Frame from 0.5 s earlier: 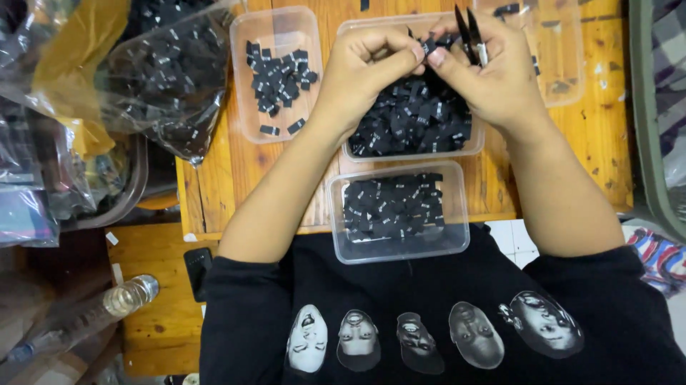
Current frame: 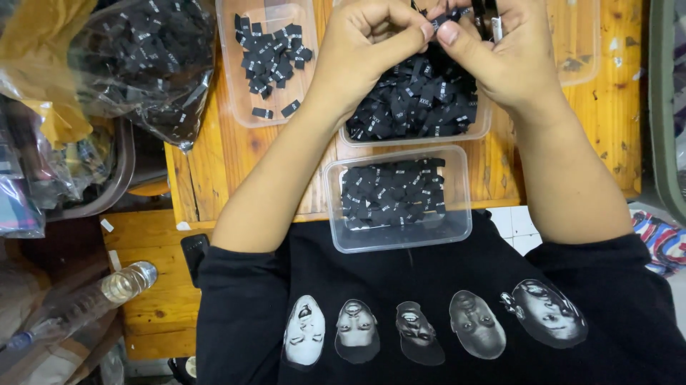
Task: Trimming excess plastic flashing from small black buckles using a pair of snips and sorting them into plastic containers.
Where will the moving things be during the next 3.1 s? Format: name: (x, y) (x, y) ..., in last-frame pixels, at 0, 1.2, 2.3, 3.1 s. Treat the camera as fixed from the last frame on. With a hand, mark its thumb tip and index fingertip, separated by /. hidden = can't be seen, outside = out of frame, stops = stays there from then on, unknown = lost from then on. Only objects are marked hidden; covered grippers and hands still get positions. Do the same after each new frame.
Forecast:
small black snips: (489, 17) outside outside (492, 2)
small black buckle piece: (444, 18) (445, 10) (431, 12) (436, 14)
left hand: (428, 32)/(428, 34) (432, 21)/(425, 14) (433, 25)/(428, 9) (430, 33)/(422, 24)
right hand: (440, 21)/(439, 14) (461, 2)/(465, 10) outside (446, 15)/(444, 19)

